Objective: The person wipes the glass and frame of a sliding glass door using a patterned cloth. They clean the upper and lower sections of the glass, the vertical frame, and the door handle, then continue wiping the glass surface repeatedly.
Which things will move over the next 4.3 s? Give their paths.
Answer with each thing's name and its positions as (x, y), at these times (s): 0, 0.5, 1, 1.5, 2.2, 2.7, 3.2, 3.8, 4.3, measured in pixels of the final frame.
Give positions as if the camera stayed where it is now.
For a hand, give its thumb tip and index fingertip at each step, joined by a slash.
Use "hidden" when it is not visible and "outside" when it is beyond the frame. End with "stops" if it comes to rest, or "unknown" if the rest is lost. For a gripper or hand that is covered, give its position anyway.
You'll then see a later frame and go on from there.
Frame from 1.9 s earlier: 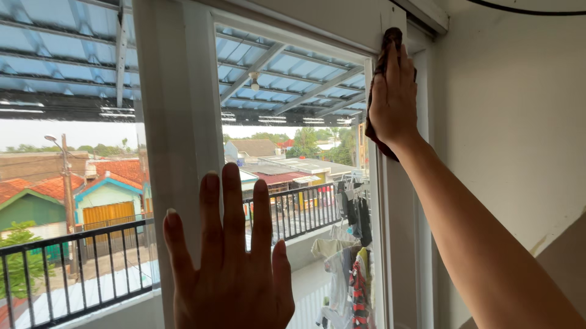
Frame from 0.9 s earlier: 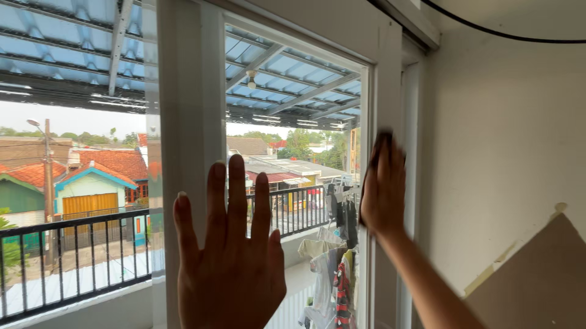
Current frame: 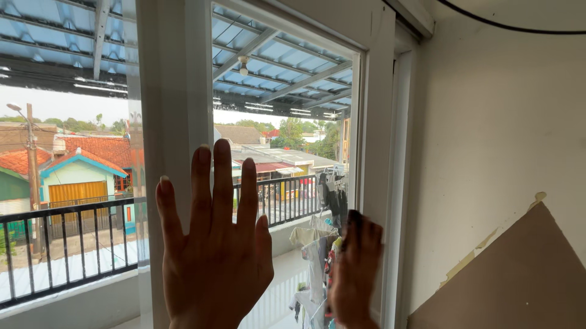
dark patterned cloth: (353, 251) (344, 252) (285, 283) (321, 265) (305, 252) (205, 282) (277, 185) (283, 166) (196, 164)
left hand: (263, 222)/(245, 165) (264, 223)/(248, 165) (260, 226)/(243, 172) outside/(145, 274) outside/(148, 286) outside/(141, 287) (0, 289)/outside outside outside
right hand: (345, 251)/(357, 223) (329, 255)/(331, 218) (269, 305)/(269, 276) (311, 266)/(321, 236) (292, 243)/(291, 212) (181, 289)/(185, 250) (261, 179)/(281, 142) (271, 162)/(282, 129) (174, 172)/(156, 126)

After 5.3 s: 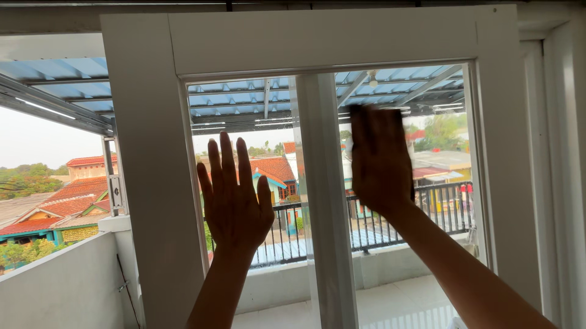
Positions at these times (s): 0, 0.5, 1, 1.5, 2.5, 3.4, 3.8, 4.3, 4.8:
dark patterned cloth: (380, 149) (415, 122) (446, 114) (294, 125) (273, 174) (465, 190) (343, 219) (255, 238) (450, 207)
left hand: (263, 176)/(240, 139) (263, 176)/(240, 141) (266, 176)/(243, 140) (264, 177)/(241, 142) (202, 220)/(175, 186) (198, 222)/(172, 188) (202, 223)/(175, 189) (204, 221)/(179, 188) (209, 223)/(185, 189)
right hand: (364, 150)/(365, 116) (400, 117)/(415, 80) (427, 107)/(439, 77) (276, 138)/(266, 103) (254, 181)/(247, 137) (449, 193)/(460, 161) (322, 229)/(333, 184) (227, 254)/(217, 217) (431, 207)/(440, 172)

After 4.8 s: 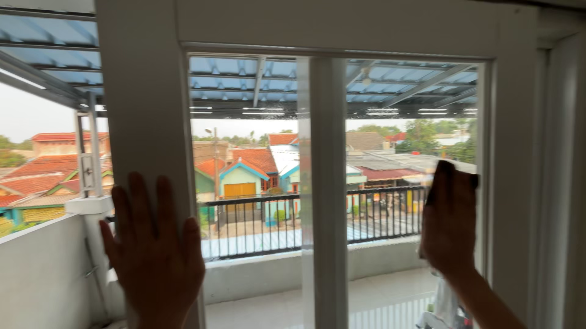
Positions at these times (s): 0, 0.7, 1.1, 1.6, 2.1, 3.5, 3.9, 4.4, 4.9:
dark patterned cloth: (451, 203) (401, 141) (223, 182) (129, 94) (153, 194) (192, 236) (226, 307) (217, 238) (232, 198)
left hand: (191, 220)/(162, 180) (190, 216)/(161, 177) (161, 238)/(117, 194) (142, 275)/(107, 235) (160, 279)/(121, 235) (139, 295)/(111, 253) (155, 300)/(134, 261) (162, 297)/(131, 257) (181, 296)/(154, 254)
right hand: (431, 203)/(441, 167) (380, 141)/(398, 102) (202, 204)/(180, 163) (115, 122)/(72, 81) (120, 234)/(94, 191) (164, 261)/(156, 220) outside/(172, 320) (187, 266)/(200, 220) (209, 215)/(208, 181)

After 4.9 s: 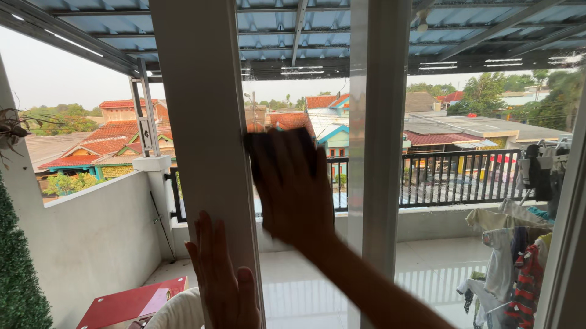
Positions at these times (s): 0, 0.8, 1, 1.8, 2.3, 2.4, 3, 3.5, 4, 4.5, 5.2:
dark patterned cloth: (287, 169) (518, 243) (584, 245) outside outside outside outside outside outside outside outside
left hand: (242, 268)/(214, 224) (389, 280)/(376, 236) (444, 282)/(433, 235) (546, 277)/(547, 222) (552, 276)/(558, 222) (554, 273)/(559, 219) (559, 267)/(562, 214) (562, 271)/(568, 221) (568, 266)/(570, 214) (556, 259)/(576, 215) (556, 260)/(576, 214)
right hand: (265, 186)/(263, 150) (493, 245)/(511, 210) (560, 244)/(581, 209) outside outside outside outside outside outside outside outside

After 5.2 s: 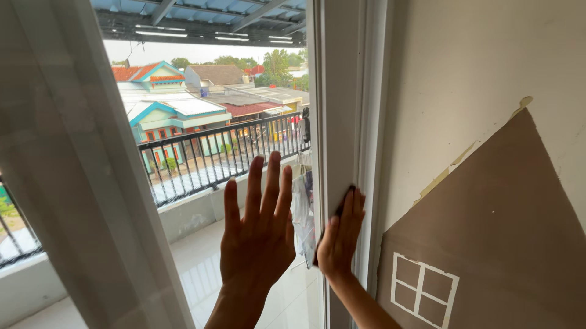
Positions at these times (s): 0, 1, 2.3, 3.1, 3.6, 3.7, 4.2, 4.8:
dark patterned cloth: (336, 224) (337, 256) (286, 240) (286, 207) (304, 210) (312, 232) (318, 308) (320, 288)
left hand: (280, 211)/(284, 166) (286, 215)/(287, 168) (222, 281)/(212, 252) (273, 274)/(268, 246) (279, 268)/(271, 235) (281, 291)/(277, 255) (293, 308)/(288, 273) (295, 312)/(285, 276)
right hand: (334, 217)/(351, 190) (345, 240)/(359, 220) (270, 260)/(279, 232) (279, 217)/(290, 185) (297, 216)/(309, 185) (306, 238)/(318, 209) (313, 308)/(327, 278) (307, 294)/(327, 263)

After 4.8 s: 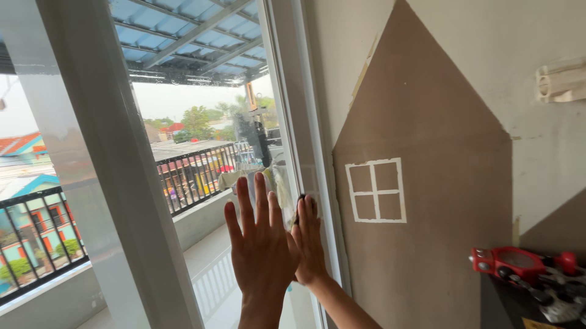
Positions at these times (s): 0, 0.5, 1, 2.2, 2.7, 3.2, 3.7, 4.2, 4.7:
dark patterned cloth: (301, 224) (288, 119) (281, 162) (292, 168) (284, 150) (297, 241) (306, 193) (315, 221) (324, 250)
left hand: (284, 227)/(268, 195) (277, 213)/(262, 185) (265, 195)/(257, 159) (265, 190)/(254, 154) (265, 190)/(254, 154) (272, 192)/(264, 158) (306, 212)/(303, 191) (322, 233)/(322, 212) (330, 246)/(331, 227)
right hand: (291, 230)/(303, 201) (291, 99)/(300, 80) (275, 158)/(279, 127) (290, 156)/(297, 129) (281, 127)/(285, 99) (294, 227)/(302, 198) (298, 191)/(313, 170) (307, 256)/(316, 225) (313, 256)/(326, 231)

